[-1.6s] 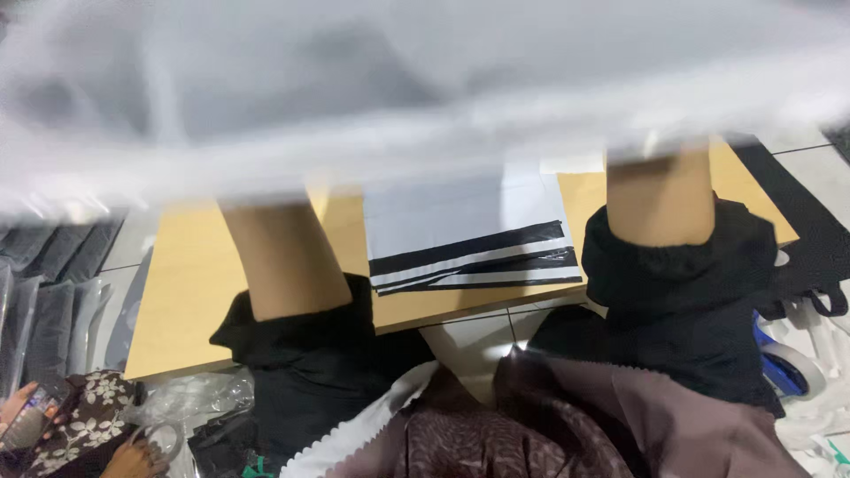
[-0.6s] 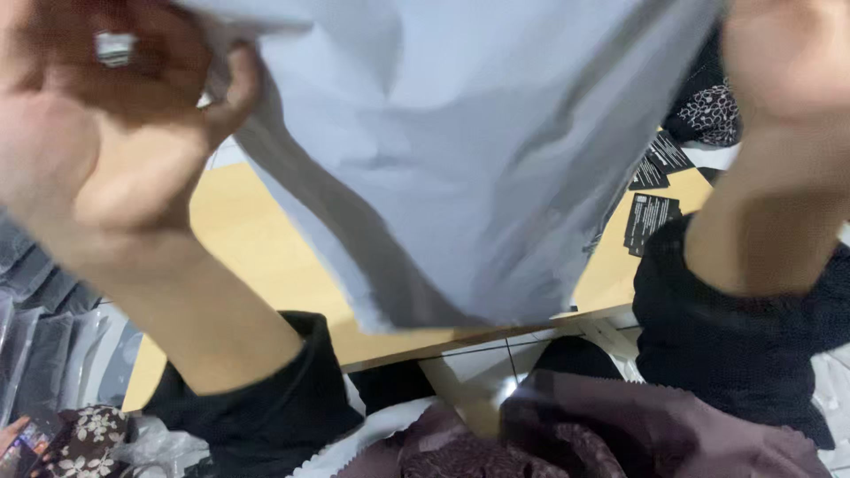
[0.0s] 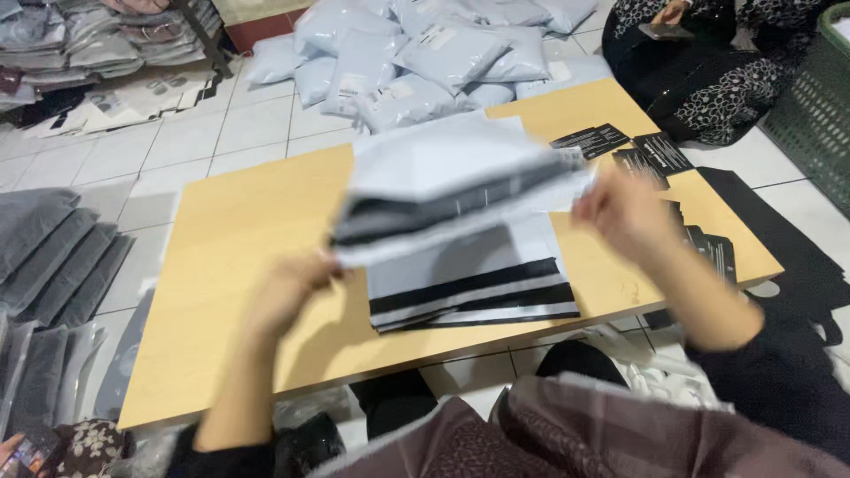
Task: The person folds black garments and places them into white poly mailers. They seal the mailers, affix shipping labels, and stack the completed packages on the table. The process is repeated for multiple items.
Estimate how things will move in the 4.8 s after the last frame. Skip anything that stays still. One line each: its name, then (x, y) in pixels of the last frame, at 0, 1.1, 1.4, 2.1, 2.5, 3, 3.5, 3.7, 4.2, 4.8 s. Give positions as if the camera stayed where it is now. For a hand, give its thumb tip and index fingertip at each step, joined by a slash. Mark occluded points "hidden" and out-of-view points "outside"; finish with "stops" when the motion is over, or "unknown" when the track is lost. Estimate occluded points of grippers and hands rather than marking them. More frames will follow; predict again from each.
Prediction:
white poly mailer: (445, 179) (440, 220) (443, 219) (437, 211) (435, 206) (435, 203) (436, 199) (435, 204) (453, 211) (459, 221)
black garment in frosted bag: hidden (442, 289) (427, 278) (441, 275) (443, 278) (439, 282) (445, 273) (449, 275) (505, 270) (492, 269)
white adhesive liner strip: (465, 226) (451, 327) stops
left hand: (331, 256)/(344, 271) (446, 277)/(445, 230) (434, 244)/(439, 237) (441, 242)/(444, 207) (439, 249)/(441, 202) (443, 264)/(436, 199) (429, 241)/(433, 195) (431, 259)/(421, 208) (489, 291)/(493, 283) (458, 293)/(452, 288)
right hand: (602, 176)/(599, 196) (473, 237)/(476, 229) (460, 292)/(454, 257) (463, 239)/(447, 179) (450, 240)/(445, 196) (461, 256)/(445, 202) (458, 222)/(446, 193) (473, 243)/(467, 214) (543, 278)/(546, 273) (536, 271)/(538, 263)

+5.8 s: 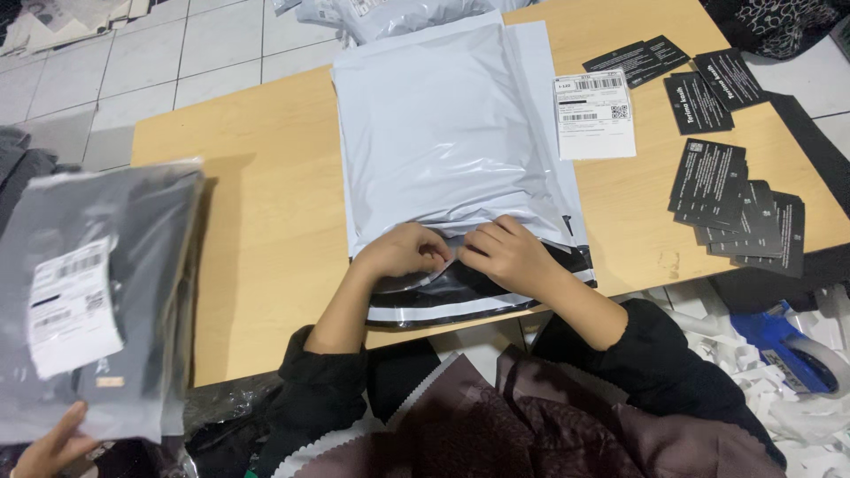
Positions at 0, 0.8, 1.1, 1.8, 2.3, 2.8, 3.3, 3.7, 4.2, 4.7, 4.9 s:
white poly mailer: (449, 157) (450, 159) (451, 159) (452, 160) (443, 157) (442, 157) (439, 150) (433, 155) (432, 152) (440, 160) (450, 189)
black garment in frosted bag: (445, 259) (452, 261) (452, 261) (453, 261) (461, 229) (458, 221) (449, 202) (440, 199) (436, 202) (448, 257) (477, 301)
white adhesive liner strip: (458, 308) (458, 308) (458, 308) (458, 308) (458, 308) (458, 308) (458, 308) (458, 308) (458, 308) (458, 308) (484, 342)
left hand: (437, 264)/(446, 256) (437, 278)/(443, 267) (431, 278)/(436, 269) (428, 281)/(435, 271) (443, 230)/(435, 227) (427, 186)/(423, 180) (419, 190)/(424, 168) (409, 187)/(408, 187) (398, 193)/(403, 186) (404, 267)/(416, 247) (398, 366)/(417, 346)
right hand: (475, 260)/(467, 252) (472, 274)/(464, 267) (472, 274)/(464, 267) (472, 272)/(464, 265) (475, 254)/(465, 238) (468, 258)/(470, 254) (474, 218)/(451, 195) (465, 205)/(460, 196) (449, 193)/(442, 163) (478, 274)/(481, 242) (518, 328)/(523, 308)

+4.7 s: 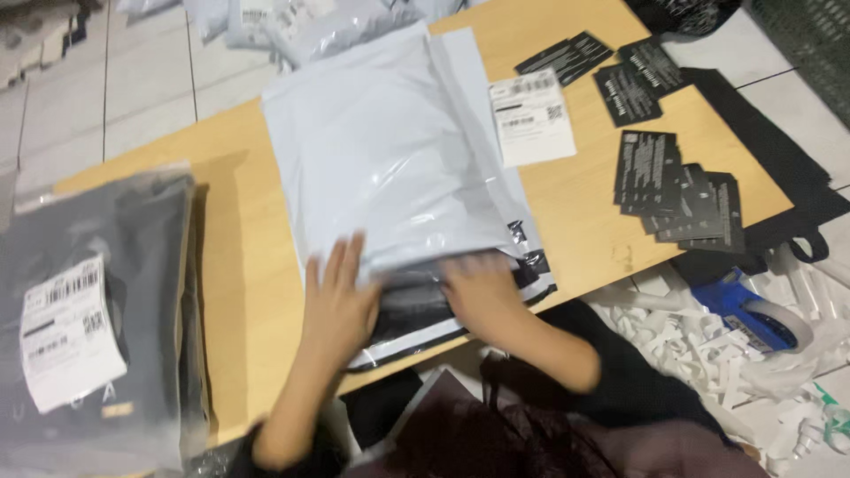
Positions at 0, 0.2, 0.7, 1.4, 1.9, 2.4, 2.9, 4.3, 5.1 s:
white poly mailer: (392, 186) (405, 213) (404, 215) (405, 207) (425, 228) stops
black garment in frosted bag: (412, 281) (445, 322) (445, 322) hidden hidden hidden hidden hidden hidden
white adhesive liner strip: (425, 336) (444, 365) (449, 353) (460, 357) (468, 361) (469, 352) (467, 355) (467, 357) (578, 300)
left hand: (371, 297)/(380, 275) (379, 399)/(395, 375) (308, 349)/(363, 315) (321, 332)/(334, 336) (359, 406)/(359, 394) (361, 399)/(360, 389) (361, 405)/(357, 391) (359, 410)/(356, 398) (351, 406)/(357, 397)
right hand: (446, 292)/(446, 260) (491, 340)/(493, 320) (541, 269)/(507, 263) (543, 235)/(536, 251) (374, 420)/(367, 409) (372, 409)/(373, 403) (374, 419)/(374, 406) (366, 424)/(377, 418) (667, 289)/(648, 282)

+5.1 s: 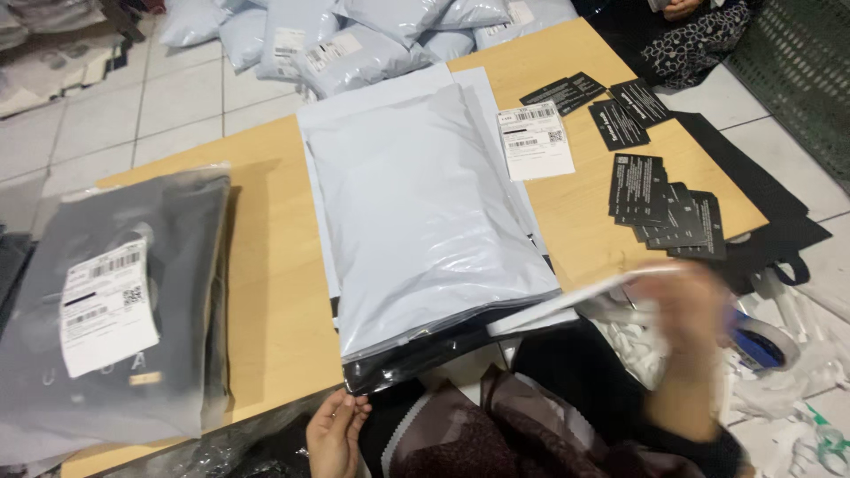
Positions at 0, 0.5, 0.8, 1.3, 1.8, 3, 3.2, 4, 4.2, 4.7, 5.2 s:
white poly mailer: (425, 223) (428, 218) (418, 215) (406, 195) (412, 209) (413, 203) (410, 203) (418, 200) stops
white adhesive liner strip: (571, 300) (809, 331) hidden hidden hidden hidden hidden hidden hidden hidden hidden
white shipping label: (535, 142) (535, 142) (535, 142) (535, 142) (535, 142) (535, 142) (525, 135) (393, 173) (396, 180) (397, 208) (366, 146)
label backing paper: hidden hidden hidden hidden hidden hidden hidden hidden hidden (473, 204) (757, 302)
left hand: (348, 398)/(354, 390) (346, 392)/(345, 389) (324, 352)/(322, 323) (346, 323)/(363, 307) (330, 302)/(334, 322) (346, 295)/(325, 288) (334, 289)/(310, 280) (381, 203)/(370, 185) (381, 201)/(343, 179) (354, 205)/(357, 204) (345, 205)/(353, 203)
right hand: (654, 289)/(637, 283) (761, 305)/(784, 295) (560, 262)/(547, 239) (522, 265)/(506, 261) (519, 243)/(539, 265) (510, 196)/(533, 188) (533, 149)/(561, 146) (462, 207)/(453, 181) (460, 209)/(454, 183) (520, 210)/(523, 186) (828, 353)/(820, 333)

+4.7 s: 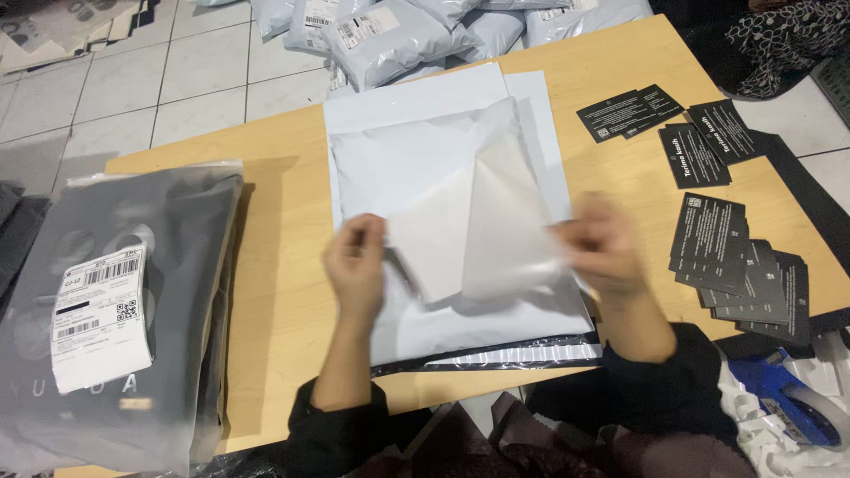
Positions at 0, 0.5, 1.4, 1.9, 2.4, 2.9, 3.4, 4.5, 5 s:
white poly mailer: (449, 232) (449, 232) (449, 232) (449, 232) (449, 232) (449, 232) (449, 232) (474, 235) (464, 258)
white shipping label: (428, 239) (402, 168) (452, 312) (436, 310) (463, 168) (443, 241) (455, 244) (463, 245) (427, 253)
label backing paper: (511, 232) (826, 382) hidden hidden hidden hidden hidden hidden hidden
left hand: (379, 227)/(383, 225) (369, 228)/(378, 226) (372, 324)/(383, 288) (295, 309)/(328, 257) (300, 244)/(320, 204) (404, 241)/(405, 223) (485, 217)/(467, 172) (572, 365)/(543, 317) (432, 334)/(452, 319)
right hand: (565, 247)/(571, 220) outside (563, 322)/(526, 280) (511, 339)/(495, 326) (503, 191)/(492, 167) (492, 284)/(473, 265) (501, 296)/(480, 278) (588, 300)/(606, 279) (552, 303)/(555, 297)

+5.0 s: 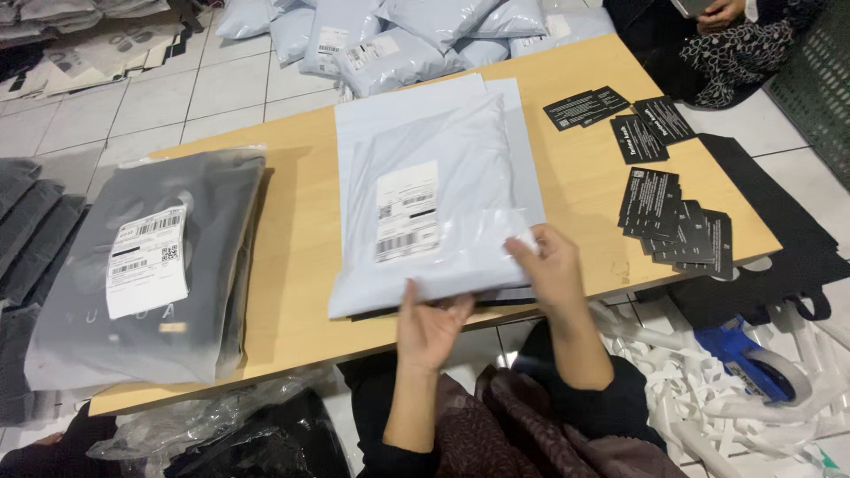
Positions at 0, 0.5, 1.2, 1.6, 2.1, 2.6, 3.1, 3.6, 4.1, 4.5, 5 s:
white poly mailer: (436, 210) (445, 332) (331, 1) (331, 1) (331, 1) hidden hidden hidden hidden hidden hidden
white shipping label: (408, 211) (424, 329) hidden hidden hidden hidden hidden hidden hidden hidden hidden
black garment in frosted logo bag: (151, 266) (151, 266) (151, 266) (154, 268) (47, 212) (253, 154) (402, 193) (406, 198) (400, 182) (406, 187) (402, 211)
white shipping label: (146, 262) (146, 262) (146, 262) (155, 247) (123, 259) (221, 227) (291, 203) (280, 214) stops
left hand: (414, 284)/(433, 278) (465, 383)/(445, 357) (312, 360)/(307, 351) (230, 248)/(182, 228) outside (62, 152)/(45, 139) (300, 228)/(300, 211) (408, 242)/(377, 189) (398, 234)/(375, 193) (388, 222)/(372, 203) (347, 219)/(346, 215)
right hand: (513, 250)/(517, 247) (514, 331)/(508, 289) outside (498, 4)/outside (411, 139)/(405, 128) (403, 159)/(408, 131) (435, 291)/(418, 254) (417, 232)/(414, 182) (416, 222)/(408, 187) (424, 222)/(427, 194) (726, 169)/(740, 165)

